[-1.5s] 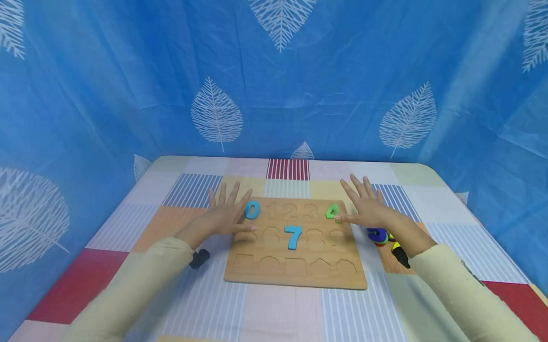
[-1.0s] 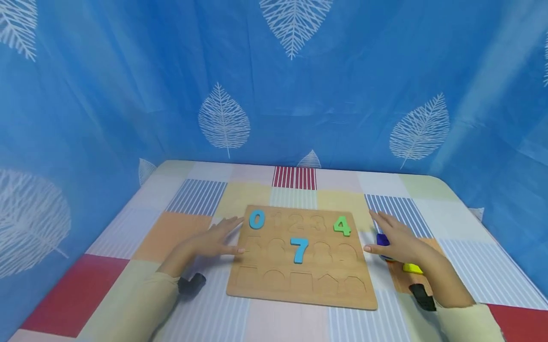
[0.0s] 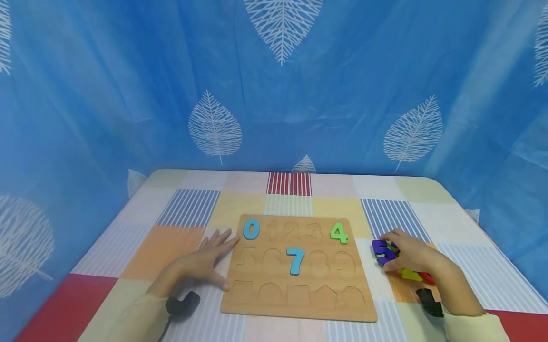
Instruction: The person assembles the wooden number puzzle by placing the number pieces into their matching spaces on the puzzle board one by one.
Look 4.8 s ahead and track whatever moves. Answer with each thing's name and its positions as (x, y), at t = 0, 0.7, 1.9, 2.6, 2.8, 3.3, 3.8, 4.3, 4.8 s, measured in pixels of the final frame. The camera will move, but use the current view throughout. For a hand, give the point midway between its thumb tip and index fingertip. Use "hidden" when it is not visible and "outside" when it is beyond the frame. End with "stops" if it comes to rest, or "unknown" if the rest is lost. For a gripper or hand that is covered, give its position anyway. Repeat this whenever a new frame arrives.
purple number 5 piece: (384, 251) (383, 245) (287, 234) (247, 247) (246, 250) (246, 256) stops
right hand: (383, 257) (380, 250) (284, 236) (243, 247) (241, 250) (241, 257) stops

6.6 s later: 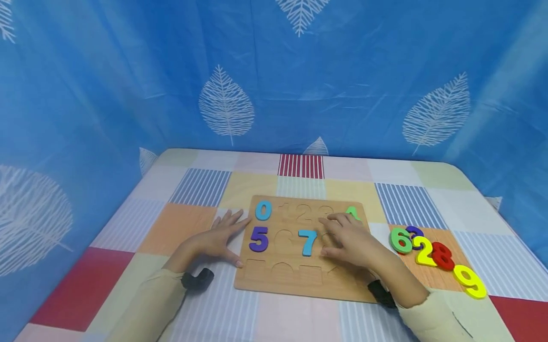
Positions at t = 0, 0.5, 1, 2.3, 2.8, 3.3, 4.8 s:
green number 6 piece: (401, 240) (401, 240) (402, 238) (375, 226) (352, 220) (321, 218) (282, 240)
right hand: (323, 236) (382, 231) (399, 242) (372, 230) (349, 224) (320, 221) (280, 245)

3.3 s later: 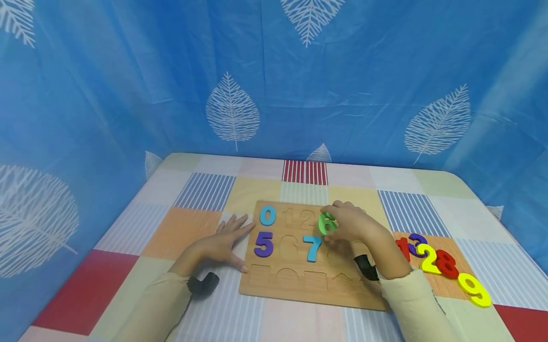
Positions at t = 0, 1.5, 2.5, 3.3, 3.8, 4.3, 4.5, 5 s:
green number 6 piece: (327, 223) (287, 245) stops
right hand: (325, 226) (285, 250) (323, 238) (364, 236) (392, 242) (400, 250) stops

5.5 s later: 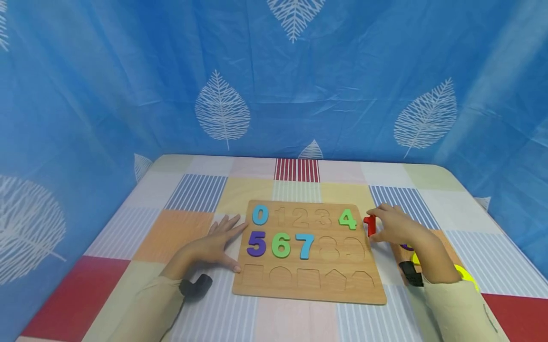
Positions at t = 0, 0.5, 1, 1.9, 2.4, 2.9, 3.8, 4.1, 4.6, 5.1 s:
red number 1 piece: (371, 225) (323, 211) (287, 205) (280, 213) stops
yellow number 2 piece: (415, 258) (415, 258) (415, 258) (415, 258) (415, 258) (415, 258) (415, 244) (378, 225) (330, 206) (300, 211)
right hand: (369, 229) (323, 212) (288, 207) (279, 219) (285, 216) (346, 223) (407, 249) (375, 229) (329, 209) (300, 216)

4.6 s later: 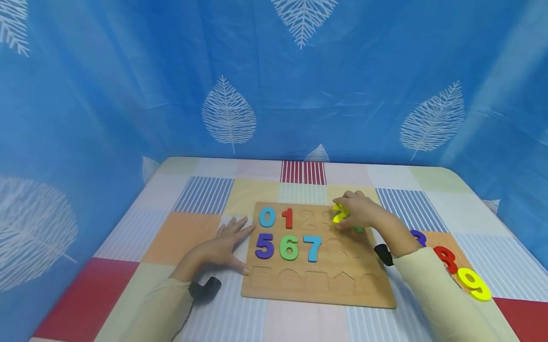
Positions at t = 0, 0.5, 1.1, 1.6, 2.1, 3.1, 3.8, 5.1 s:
yellow number 2 piece: (341, 213) (310, 218) stops
purple number 3 piece: (418, 237) (418, 237) (418, 237) (418, 237) (418, 237) (413, 233) (334, 213) (331, 220)
right hand: (337, 215) (309, 221) (304, 223) (306, 222) (347, 220) (401, 235) (331, 217) (355, 226)

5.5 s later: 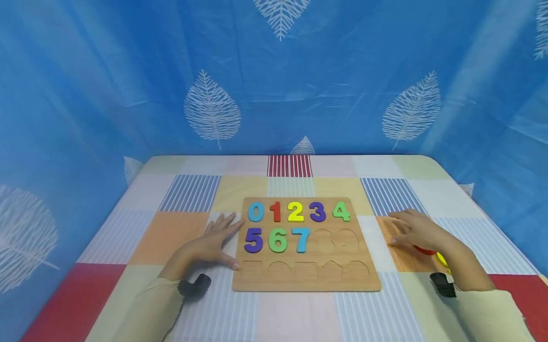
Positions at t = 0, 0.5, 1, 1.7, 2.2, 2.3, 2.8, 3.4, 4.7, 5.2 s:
red number 8 piece: (426, 250) (425, 242) (395, 234) (326, 235) stops
yellow number 9 piece: (443, 260) (443, 260) (443, 260) (443, 260) (443, 260) (443, 260) (443, 260) (443, 260) (392, 235) (355, 235)
right hand: (390, 230) (424, 244) (394, 237) (325, 237) (323, 240) (323, 240) (334, 242) (371, 248) (387, 236) (352, 236)

